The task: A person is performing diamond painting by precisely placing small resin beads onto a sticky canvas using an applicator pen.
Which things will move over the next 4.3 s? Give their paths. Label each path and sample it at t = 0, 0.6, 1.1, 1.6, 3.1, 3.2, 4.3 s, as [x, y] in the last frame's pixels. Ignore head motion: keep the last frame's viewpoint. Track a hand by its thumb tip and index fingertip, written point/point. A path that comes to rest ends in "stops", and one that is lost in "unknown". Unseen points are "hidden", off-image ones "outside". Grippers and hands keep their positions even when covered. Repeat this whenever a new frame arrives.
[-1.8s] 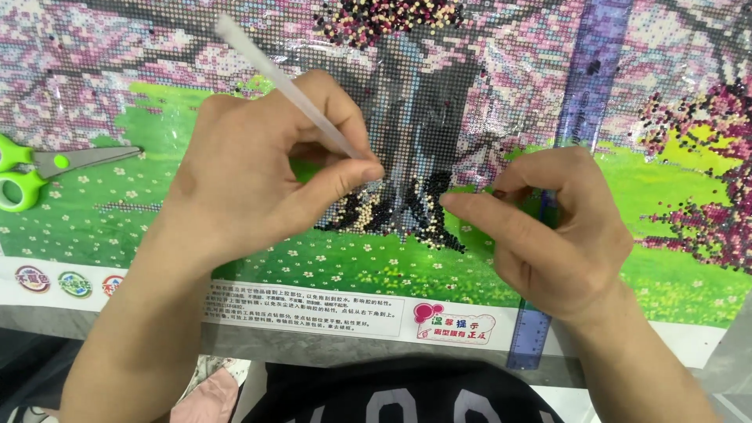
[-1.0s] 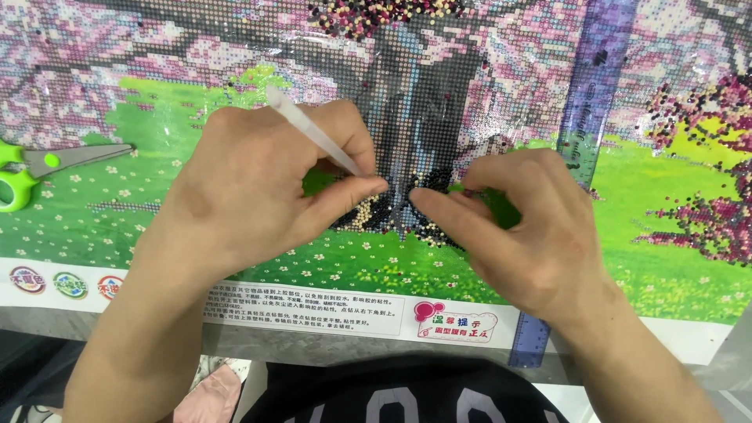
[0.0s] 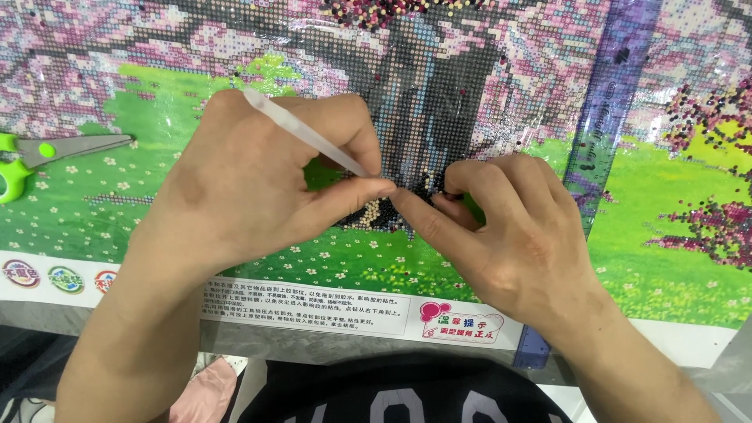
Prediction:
translucent white applicator pen: [309, 136] [296, 120] [307, 126] [307, 123] [328, 89] [328, 88] [346, 47]
left hand: [392, 183]/[358, 170] [387, 174]/[357, 163] [385, 187]/[358, 174] [386, 185]/[359, 174] [388, 175]/[370, 157] [389, 175]/[370, 157] [456, 112]/[437, 100]
right hand: [469, 182]/[392, 180] [455, 180]/[392, 189] [454, 180]/[392, 189] [457, 180]/[391, 191] [482, 172]/[390, 173] [481, 173]/[391, 175] [472, 135]/[486, 111]

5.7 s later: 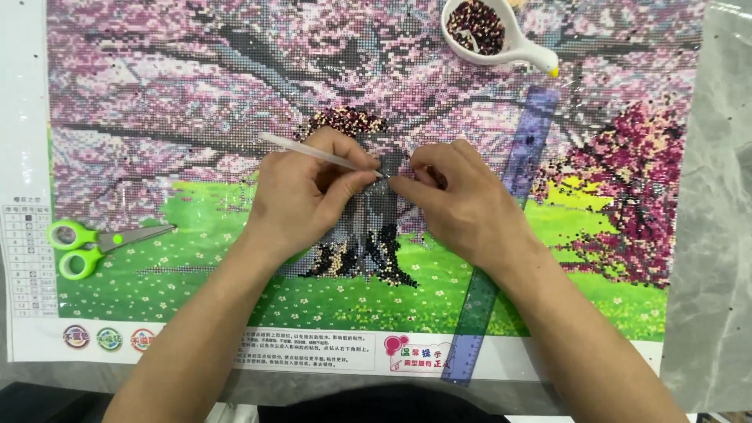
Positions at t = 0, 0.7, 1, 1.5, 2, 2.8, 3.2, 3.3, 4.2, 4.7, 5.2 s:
translucent white applicator pen: [322, 155] [269, 116] [283, 128] [308, 119] [312, 114] [300, 138] [310, 150] [305, 154] [312, 250] [319, 251] [286, 197]
transparent blue plastic ruler: [501, 233] [503, 216] [500, 214] [499, 204] [487, 201] stops
left hand: [374, 173]/[369, 169] [340, 133]/[325, 125] [349, 129]/[343, 124] [360, 124]/[361, 119] [363, 126]/[361, 121] [372, 175]/[360, 154] [374, 183]/[363, 167] [370, 185]/[360, 167] [386, 229]/[376, 224] [391, 233]/[379, 223] [373, 195]/[357, 180]
right hand: [420, 175]/[396, 179] [430, 169]/[402, 158] [427, 157]/[393, 136] [440, 150]/[380, 133] [439, 158]/[393, 139] [390, 205]/[409, 176] [405, 203]/[415, 186] [409, 204]/[417, 187] [416, 201]/[417, 186] [412, 204]/[415, 183] [399, 222]/[400, 176]

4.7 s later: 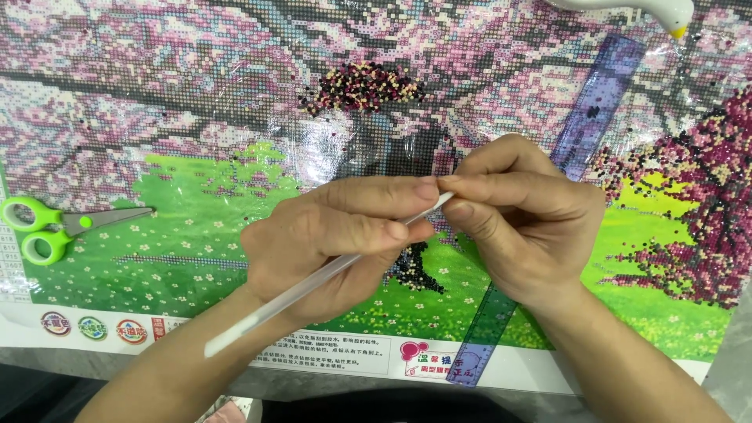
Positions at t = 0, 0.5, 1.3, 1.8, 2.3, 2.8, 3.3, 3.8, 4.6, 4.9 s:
translucent white applicator pen: [329, 271] [286, 207] [351, 154] [346, 142] [345, 152] [353, 158] [331, 138] [290, 212] [266, 86] [321, 77]
left hand: [421, 247]/[409, 240] [404, 205]/[384, 186] [427, 208]/[407, 196] [413, 209]/[392, 193] [397, 207]/[382, 199] [397, 212]/[386, 201] [411, 207]/[386, 198] [422, 228]/[401, 209] [334, 88]/[332, 89] [355, 86]/[349, 94]
right hand: [448, 206]/[455, 180] [431, 230]/[437, 171] [494, 151]/[512, 113] [493, 140]/[505, 109] [487, 139]/[500, 118] [484, 137]/[495, 121] [482, 141]/[490, 121] [459, 227]/[464, 159] [499, 172]/[522, 139] [503, 151]/[510, 129]

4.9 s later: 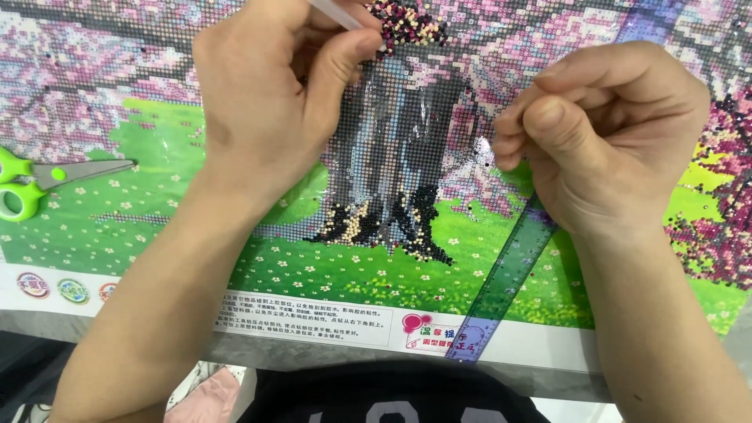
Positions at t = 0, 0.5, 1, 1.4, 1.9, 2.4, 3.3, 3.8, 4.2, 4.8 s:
translucent white applicator pen: [331, 9] [343, 12] [346, 14] [344, 12] [337, 50] [336, 85] [377, 116] [383, 119] [369, 125] [369, 122]
left hand: [372, 23]/[363, 33] [388, 30]/[378, 35] [387, 31]/[377, 40] [394, 38]/[385, 35] [408, 93]/[395, 58] [423, 169]/[421, 159] [411, 174]/[407, 173] [415, 176]/[408, 173] [417, 182]/[406, 173] [418, 179]/[403, 166]
right hand: [540, 106]/[547, 82] [526, 93]/[533, 63] [523, 89]/[529, 64] [525, 90]/[530, 64] [568, 110]/[557, 68] [600, 104]/[588, 63] [600, 105]/[589, 61] [596, 104]/[582, 65] stops

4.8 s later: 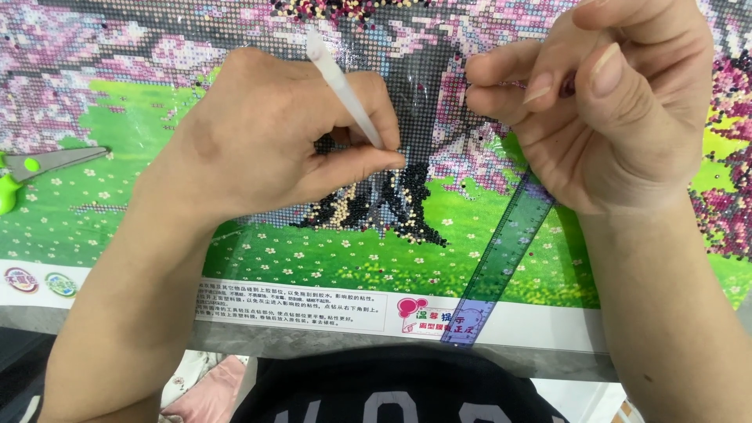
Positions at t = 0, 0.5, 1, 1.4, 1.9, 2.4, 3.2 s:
translucent white applicator pen: [349, 98] [342, 93] [332, 91] [331, 73] [355, 68] [361, 62] [373, 70]
transparent blue plastic ruler: [552, 148] [552, 148] [552, 148] [552, 148] [536, 138] [528, 128] [528, 128]
left hand: [405, 158]/[389, 145] [404, 158]/[386, 147] [403, 156]/[382, 148] [402, 142]/[378, 134] [391, 147]/[372, 139] [388, 148]/[372, 136] [391, 149]/[372, 132]
right hand: [597, 65]/[578, 22] [596, 62]/[580, 20] [595, 63]/[577, 24] [449, 158]/[444, 176] [393, 202]/[418, 219] [387, 202]/[407, 218] [383, 206]/[406, 216]

